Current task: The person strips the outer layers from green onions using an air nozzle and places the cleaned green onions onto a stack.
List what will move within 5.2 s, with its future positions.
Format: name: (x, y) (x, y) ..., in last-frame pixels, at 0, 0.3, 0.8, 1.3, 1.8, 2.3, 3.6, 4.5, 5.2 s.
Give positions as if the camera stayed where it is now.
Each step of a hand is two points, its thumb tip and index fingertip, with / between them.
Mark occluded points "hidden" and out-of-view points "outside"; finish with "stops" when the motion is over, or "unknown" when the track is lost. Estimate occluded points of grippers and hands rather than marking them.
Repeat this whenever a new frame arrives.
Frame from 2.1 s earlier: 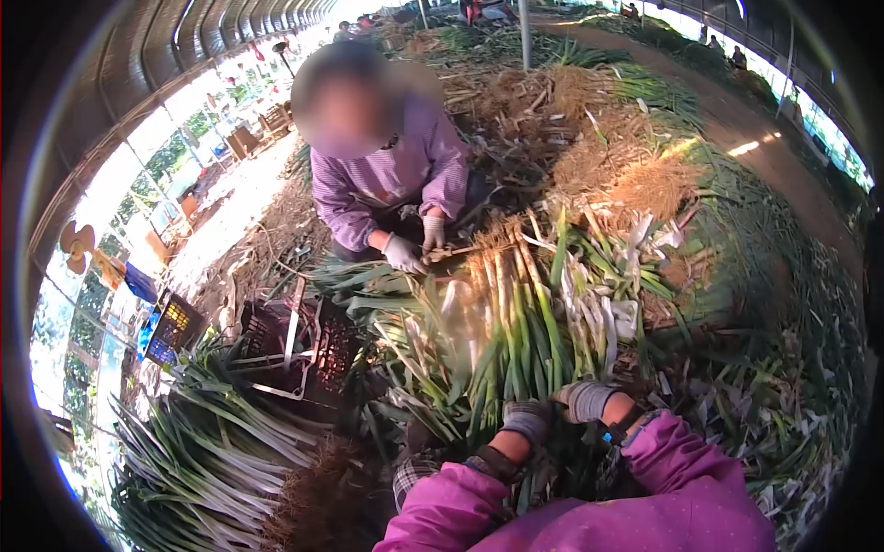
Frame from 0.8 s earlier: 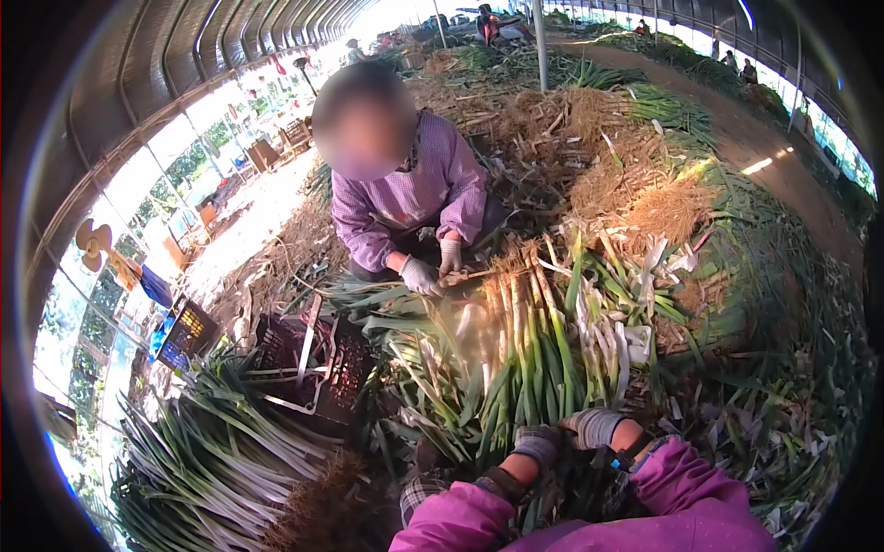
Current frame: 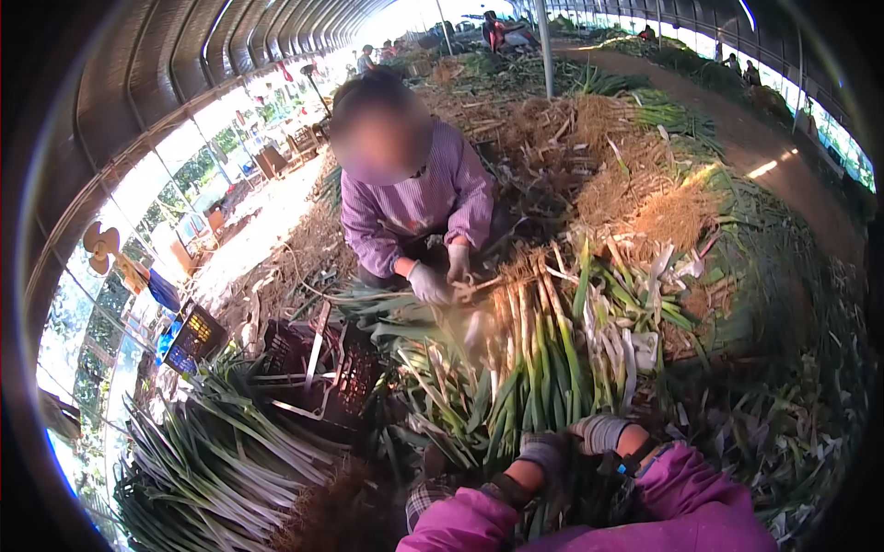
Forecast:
left hand: (569, 460)/(564, 443) (568, 449)/(562, 443) (566, 449)/(561, 441) (550, 419)/(531, 384) (545, 436)/(528, 428) (553, 439)/(539, 429) (533, 434)/(525, 425) (522, 435)/(516, 427) (539, 421)/(535, 402)
right hand: (575, 451)/(570, 434) (576, 450)/(569, 432) (571, 447)/(560, 426) (567, 405)/(565, 366) (567, 446)/(564, 426) (571, 445)/(568, 426) (447, 314)/(442, 287) (453, 344)/(441, 314) (368, 388)/(346, 354)

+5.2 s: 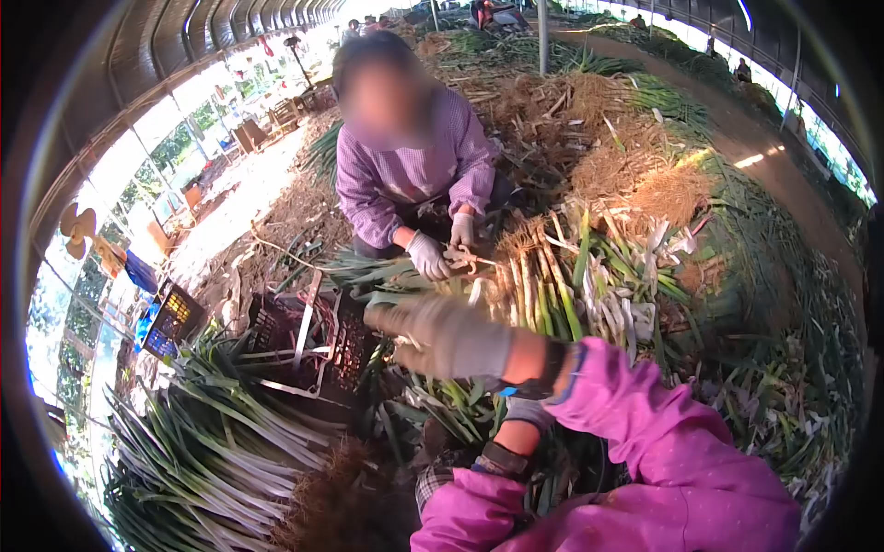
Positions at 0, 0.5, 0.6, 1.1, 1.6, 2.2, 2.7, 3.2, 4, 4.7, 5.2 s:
left hand: (564, 384)/(556, 365) (553, 406)/(544, 391) (558, 404)/(550, 389) (557, 392)/(549, 379) (553, 371)/(545, 358) (543, 371)/(539, 359) (526, 354)/(523, 342) (462, 328)/(467, 324) (465, 341)/(471, 324) (484, 333)/(478, 318) (487, 344)/(492, 349)
right hand: (405, 351)/(376, 312) (522, 402)/(513, 399) (527, 402)/(517, 399) (524, 399)/(516, 394) (479, 384)/(470, 356) (473, 410)/(470, 391) (468, 394)/(459, 358) (455, 350)/(456, 314) (470, 361)/(472, 327) (640, 188)/(635, 174) (486, 387)/(502, 385)

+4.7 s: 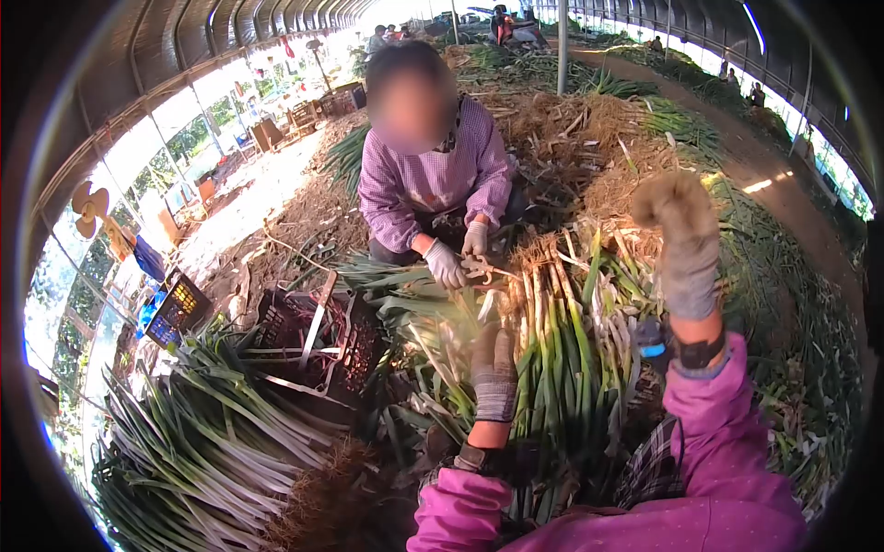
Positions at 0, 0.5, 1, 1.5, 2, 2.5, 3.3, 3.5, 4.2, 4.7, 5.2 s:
left hand: (503, 337)/(498, 323) (503, 349)/(509, 353) (485, 352)/(499, 355) (502, 353)/(513, 358) (512, 352)/(516, 343) (443, 330)/(406, 318) (548, 405)/(539, 396) (567, 415)/(560, 401) (553, 391)/(538, 375) (592, 504)/(587, 485) (586, 532)/(585, 514)
right hand: (660, 204)/(655, 192) (504, 387)/(520, 386) (500, 377)/(513, 385) (507, 399)/(520, 397) (512, 387)/(524, 385) (513, 303)/(515, 256) (532, 480)/(525, 469) (554, 472)/(545, 457) (604, 368)/(605, 319) outside (573, 497)/(570, 484)

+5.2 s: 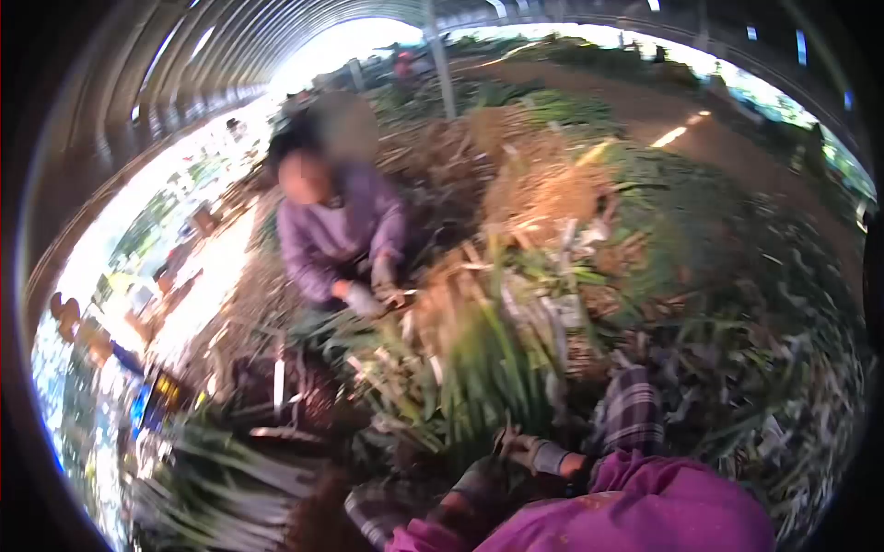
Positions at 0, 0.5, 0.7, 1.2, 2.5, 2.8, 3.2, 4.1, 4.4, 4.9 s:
air nozzle gun: (506, 439) (512, 411) (518, 409) (517, 414) (503, 412) (502, 412) (502, 410) (469, 401) (488, 400) (482, 398)
left hand: (515, 485)/(514, 470) (514, 445)/(496, 412) (532, 449)/(501, 418) (529, 445)/(499, 426) (508, 439)/(483, 427) (511, 440)/(485, 428) (512, 441)/(488, 427) (490, 421)/(477, 412) (490, 418)/(476, 407) (509, 431)/(478, 409)
right hand: (504, 459)/(501, 449) (511, 436)/(505, 438) (517, 425)/(511, 430) (511, 428)/(509, 429) (498, 424)/(497, 426) (495, 429)/(496, 431) (497, 428)/(499, 430) (486, 393)/(483, 374) (318, 538)/(290, 538) (487, 413)/(485, 403)

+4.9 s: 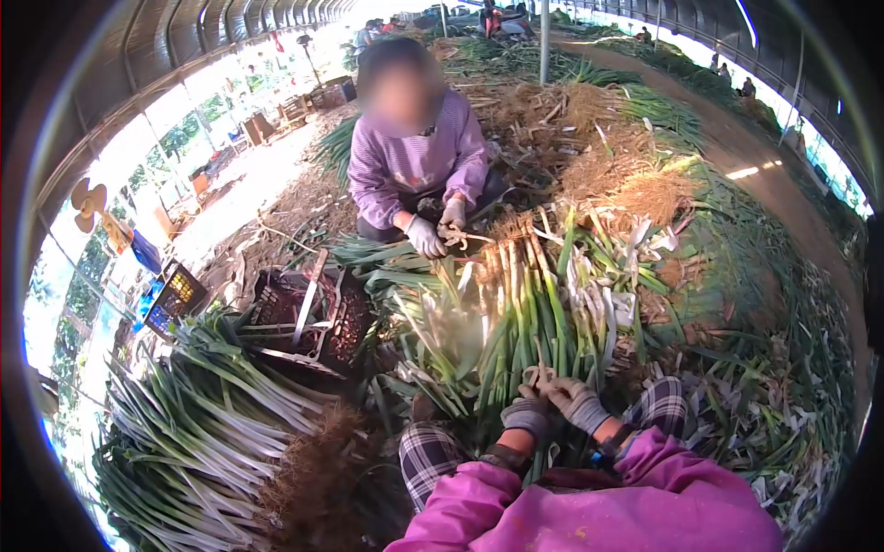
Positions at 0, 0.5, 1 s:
left hand: (554, 418)/(527, 386) (557, 427)/(547, 402) (571, 413)/(564, 401)
right hand: (547, 395)/(546, 385) (537, 404)/(538, 403) (437, 413)/(416, 407)

